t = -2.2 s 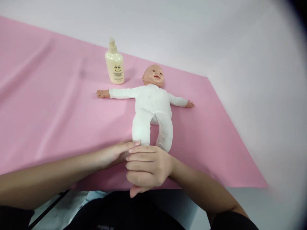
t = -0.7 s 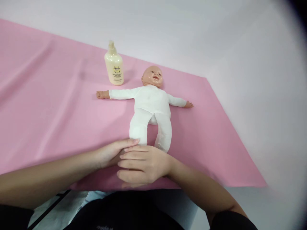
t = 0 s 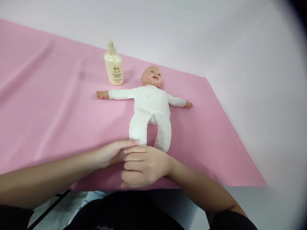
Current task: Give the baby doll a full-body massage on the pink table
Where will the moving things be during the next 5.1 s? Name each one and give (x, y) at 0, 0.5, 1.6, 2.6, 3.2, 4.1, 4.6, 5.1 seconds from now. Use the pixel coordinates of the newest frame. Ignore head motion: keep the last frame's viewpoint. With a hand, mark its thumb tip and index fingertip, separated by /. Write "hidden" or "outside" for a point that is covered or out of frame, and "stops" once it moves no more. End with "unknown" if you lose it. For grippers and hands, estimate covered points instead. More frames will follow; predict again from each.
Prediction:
left hand: (140, 142)/(141, 153) (141, 142)/(142, 153) (140, 135)/(144, 138) (144, 168)/(148, 169) (143, 173)/(153, 173) (145, 166)/(154, 169) (145, 160)/(154, 163) (135, 140)/(157, 150)
right hand: (122, 190)/(122, 175) (123, 183)/(126, 176) (126, 191)/(131, 171) (166, 175)/(168, 167) (145, 167)/(141, 160) (152, 173)/(155, 164) (171, 180)/(163, 163) (152, 178)/(149, 166)

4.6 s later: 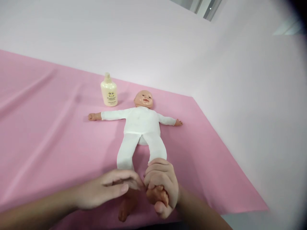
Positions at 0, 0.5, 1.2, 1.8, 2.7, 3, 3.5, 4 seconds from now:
left hand: (131, 188)/(142, 190) (123, 164)/(146, 174) (124, 162)/(147, 178) (125, 161)/(146, 176) (125, 168)/(148, 168) (120, 176)/(150, 180) (119, 166)/(143, 162) (138, 161)/(149, 158)
right hand: (155, 212)/(149, 191) (137, 211)/(134, 195) (143, 205)/(146, 190) (144, 204)/(135, 199) (140, 202)/(141, 201) (133, 201)/(139, 196) (131, 192)/(138, 191) (132, 192)/(138, 192)

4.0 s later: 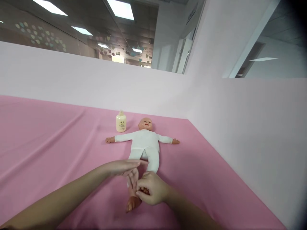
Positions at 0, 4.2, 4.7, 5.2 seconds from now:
right hand: (138, 194)/(142, 195) (155, 150)/(152, 152) (154, 155)/(156, 143) (152, 164)/(149, 146)

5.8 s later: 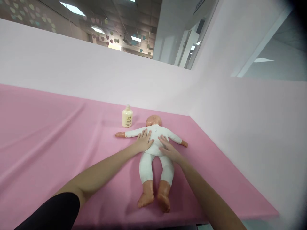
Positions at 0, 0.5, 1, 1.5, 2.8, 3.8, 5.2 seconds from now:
left hand: (154, 140)/(151, 131) (139, 113)/(135, 104) (161, 134)/(164, 131) (152, 137)/(155, 131) (152, 135)/(151, 128) (151, 133)/(152, 128) (155, 137)/(156, 143)
right hand: (160, 147)/(158, 137) (154, 139)/(154, 130) (147, 147)/(142, 146) (155, 146)/(148, 142) (156, 134)/(161, 128) (151, 143)/(152, 147) (154, 136)/(158, 131)

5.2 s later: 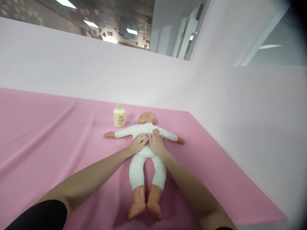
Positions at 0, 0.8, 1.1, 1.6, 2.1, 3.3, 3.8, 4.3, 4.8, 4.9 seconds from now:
left hand: (148, 138)/(150, 144) (145, 136)/(142, 126) (150, 144)/(154, 138) (149, 138)/(146, 145) (145, 133)/(147, 128) (146, 136)/(148, 138) (146, 137)/(145, 128) (148, 136)/(143, 144) (146, 135)/(150, 132) (146, 135)/(150, 130)
right hand: (148, 136)/(153, 130) (153, 131)/(149, 130) (150, 133)/(155, 124) (149, 134)/(145, 138) (141, 148)/(149, 151) (146, 140)/(150, 146) (150, 134)/(155, 125) (150, 135)/(147, 140) (142, 146)/(151, 147) (141, 146)/(149, 149)

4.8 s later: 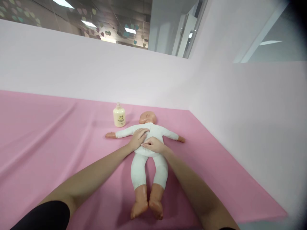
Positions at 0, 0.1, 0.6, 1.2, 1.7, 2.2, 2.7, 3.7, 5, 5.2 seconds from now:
left hand: (146, 134)/(150, 131) (146, 134)/(150, 129) (149, 140)/(153, 137) (145, 132)/(144, 138) (144, 133)/(141, 125) (145, 140)/(146, 144) (146, 134)/(148, 128) (146, 135)/(149, 130) (135, 130)/(133, 130) (140, 132)/(139, 127)
right hand: (142, 145)/(151, 147) (142, 145)/(149, 148) (152, 132)/(157, 125) (149, 134)/(149, 140) (147, 135)/(149, 130) (148, 135)/(144, 136) (141, 146)/(148, 150) (151, 132)/(146, 135) (164, 131)/(163, 130) (155, 132)/(155, 126)

